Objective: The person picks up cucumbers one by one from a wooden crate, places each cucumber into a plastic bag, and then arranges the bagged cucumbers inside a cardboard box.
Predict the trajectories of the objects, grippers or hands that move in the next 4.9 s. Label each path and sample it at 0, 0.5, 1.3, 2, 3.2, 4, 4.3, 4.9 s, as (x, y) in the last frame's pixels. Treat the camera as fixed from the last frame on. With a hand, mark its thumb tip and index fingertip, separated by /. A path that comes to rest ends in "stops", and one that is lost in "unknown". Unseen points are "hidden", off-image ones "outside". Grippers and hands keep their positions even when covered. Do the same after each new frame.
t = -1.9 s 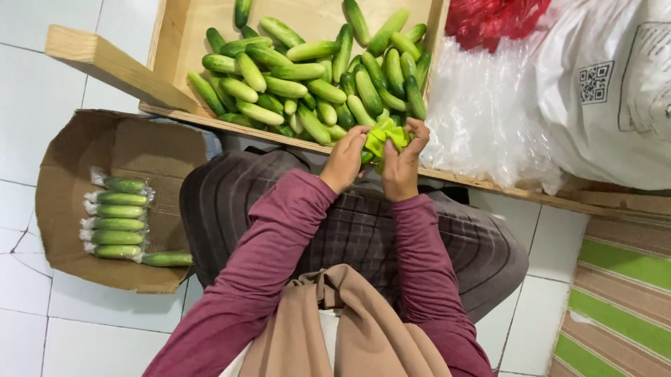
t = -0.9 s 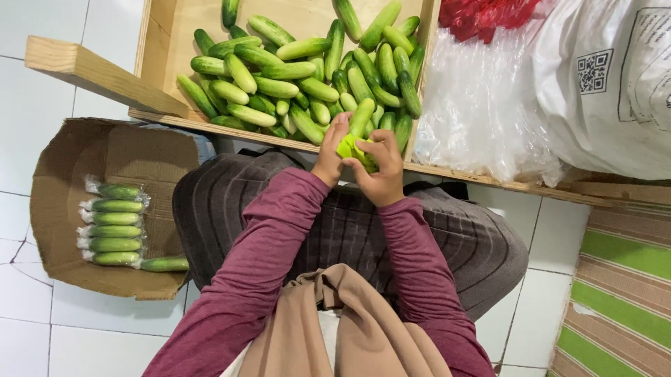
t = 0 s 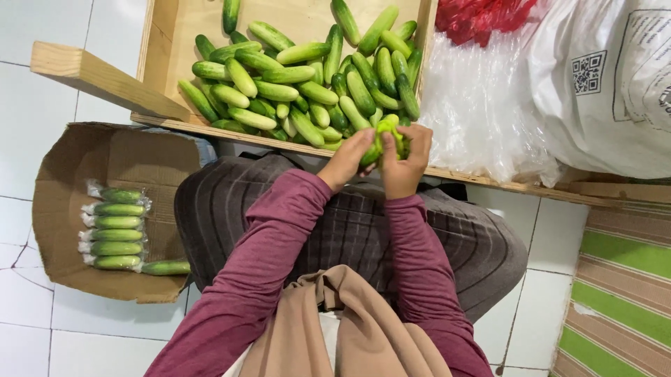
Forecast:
green cucumber: (373, 148) (359, 121) (368, 143) (361, 134) (364, 147) (363, 139) (344, 129) (358, 135)
lime green cloth: (390, 135) (362, 149) (381, 143) (376, 148) (386, 142) (374, 148) (347, 164) (358, 159)
left hand: (370, 134)/(382, 134) (349, 120)/(358, 119) (364, 135)/(369, 139) (358, 125)/(368, 129) (358, 124)/(374, 122) (359, 119)/(363, 122) (334, 107)/(345, 110) (352, 113)/(371, 126)
right hand: (387, 133)/(396, 129) (357, 145)/(363, 140) (381, 137)/(381, 133) (374, 142)/(374, 135) (393, 134)/(389, 130) (371, 143)/(375, 139) (342, 164)/(345, 155) (354, 154)/(358, 147)

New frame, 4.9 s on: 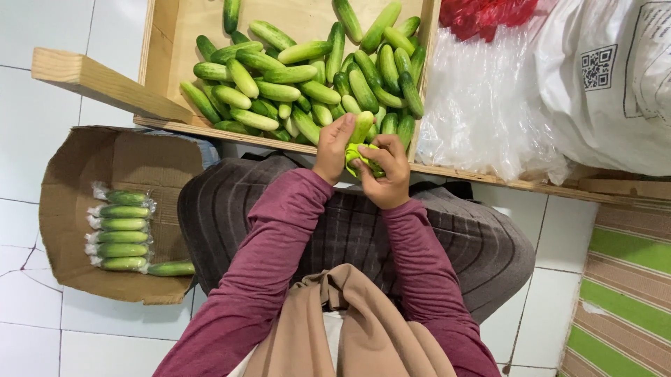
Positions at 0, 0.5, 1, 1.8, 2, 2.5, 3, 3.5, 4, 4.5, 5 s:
green cucumber: (360, 134) (366, 150) (347, 125) (358, 135) (363, 140) (364, 155) (339, 132) (359, 156) (357, 158) (365, 154) (443, 177)
lime green cloth: (361, 158) (389, 146) (353, 161) (360, 156) (370, 151) (388, 147) (344, 171) (377, 141) (375, 141) (384, 126) (385, 136)
left hand: (353, 112)/(373, 125) (372, 132)/(377, 144) (337, 107)/(356, 109) (345, 112)/(357, 117) (356, 118)/(359, 129) (368, 125)/(374, 135) (324, 103)/(346, 112) (361, 118)/(367, 126) (364, 118)/(368, 128) (367, 126)/(365, 128) (445, 146)/(443, 149)
right hand: (357, 154)/(360, 146) (398, 137)/(393, 126) (349, 157)/(348, 147) (358, 152)/(359, 144) (368, 146)/(372, 137) (400, 136)/(388, 127) (339, 171)/(335, 164) (381, 136)/(381, 125) (374, 135)/(377, 126) (379, 141)/(391, 115) (432, 191)/(457, 165)

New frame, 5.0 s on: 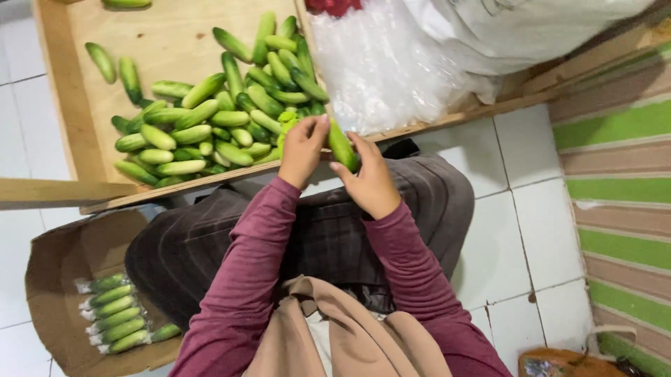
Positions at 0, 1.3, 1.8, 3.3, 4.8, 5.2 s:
green cucumber: (342, 147) (410, 131) (409, 136) (309, 113) (291, 143) (276, 150)
clear plastic bag: hidden hidden (387, 116) (265, 125) (297, 158) (289, 165)
left hand: (329, 119)/(335, 122) (444, 93)/(458, 89) (394, 120)/(401, 104) (256, 131)/(253, 131) (301, 153)/(293, 135) (288, 153)/(281, 140)
right hand: (333, 164)/(349, 131) (414, 142)/(403, 127) (411, 150)/(402, 133) (297, 124)/(298, 112) (283, 148)/(282, 122) (280, 149)/(278, 123)

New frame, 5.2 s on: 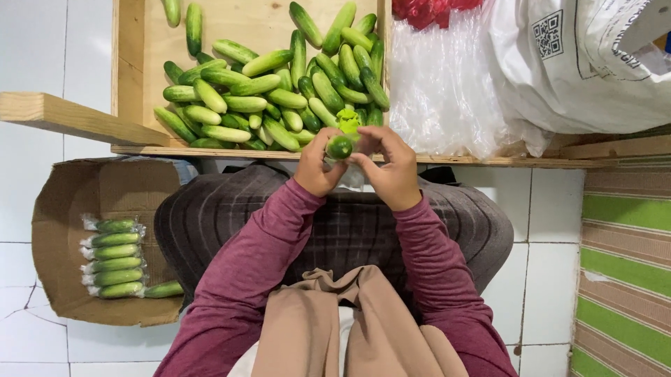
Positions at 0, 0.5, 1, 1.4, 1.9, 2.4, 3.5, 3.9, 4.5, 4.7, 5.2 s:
green cucumber: (339, 148) (336, 154) (346, 159) (311, 145) (300, 141) (325, 152) (342, 159) (345, 163) (339, 157) (330, 150) (332, 153)
clear plastic bag: (351, 168) (356, 170) (370, 139) (289, 97) (300, 98) (337, 100) (373, 129) (387, 132) (379, 119) (350, 104) (355, 107)
left hand: (349, 154)/(346, 140) (351, 155)/(349, 144) (369, 169)/(358, 148) (318, 129)/(312, 128) (308, 120)/(300, 121) (341, 140)/(336, 137) (360, 165)/(350, 155) (362, 169)/(351, 157) (357, 163)/(346, 151) (351, 145)/(343, 138) (357, 149)/(345, 140)
right hand: (351, 151)/(360, 125) (354, 147)/(349, 148) (397, 144)/(415, 109) (338, 158)/(342, 151) (350, 141)/(353, 145) (352, 140)/(350, 134) (373, 131)/(376, 122) (447, 111)/(445, 105) (467, 101)/(458, 88) (372, 128)/(370, 115) (360, 134)/(360, 124)

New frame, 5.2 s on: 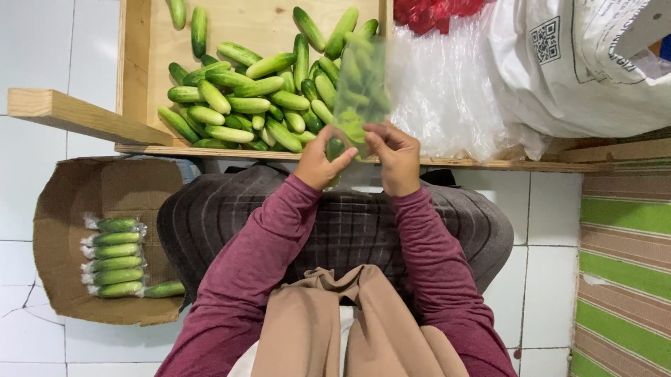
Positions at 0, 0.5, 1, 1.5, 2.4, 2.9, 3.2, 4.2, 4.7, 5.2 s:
green cucumber: (334, 153) (334, 154) (321, 150) (321, 155) (318, 152) (322, 145) (322, 146) (326, 176) (328, 173) (334, 178)
clear plastic bag: (358, 108) (358, 110) (315, 98) (312, 98) (310, 95) (302, 93) (300, 94) (354, 139) (356, 139) (365, 153)
left hand: (359, 149)/(347, 140) (357, 152)/(344, 140) (328, 125)/(323, 127) (307, 123)/(332, 126) (302, 132)/(328, 129) (330, 128)/(317, 124) (329, 124)/(322, 121) (311, 142)/(346, 113) (327, 142)/(351, 119) (358, 153)/(366, 122)
right hand: (363, 133)/(363, 124) (423, 108)/(410, 106) (356, 140)/(348, 127) (325, 164)/(323, 143) (325, 164)/(324, 142) (322, 164)/(327, 129) (325, 161)/(329, 131) (322, 167)/(336, 170) (416, 118)/(408, 108) (336, 157)/(346, 148)

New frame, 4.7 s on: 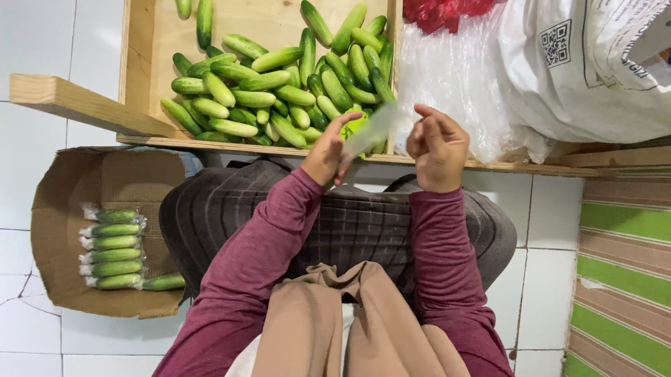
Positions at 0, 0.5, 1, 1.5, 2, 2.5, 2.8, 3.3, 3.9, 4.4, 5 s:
green cucumber: (334, 170) (341, 175) (339, 172) (339, 171) (346, 167) (356, 147) (351, 134) (344, 145) (340, 158) (356, 169) (354, 168)
clear plastic bag: (365, 136) (373, 151) (378, 152) (369, 143) (361, 143) (353, 145) (347, 131) (341, 141) (340, 149) (355, 161) (354, 158)
left hand: (336, 139)/(359, 116) (366, 150)/(375, 119) (374, 168)/(370, 176) (360, 154)/(359, 158) (350, 148)/(352, 147) (328, 121)/(329, 114) (330, 114)/(327, 110) (335, 133)/(333, 130) (339, 128)/(340, 125) (357, 143)/(353, 134) (359, 146)/(353, 140)
right hand: (426, 117)/(419, 107) (343, 154)/(353, 146) (388, 134)/(385, 130) (409, 119)/(399, 118) (405, 127)/(396, 120) (345, 132)/(347, 126) (331, 151)/(331, 150) (339, 144)/(335, 148) (351, 142)/(339, 140) (362, 133)/(359, 129) (355, 139)/(350, 125)

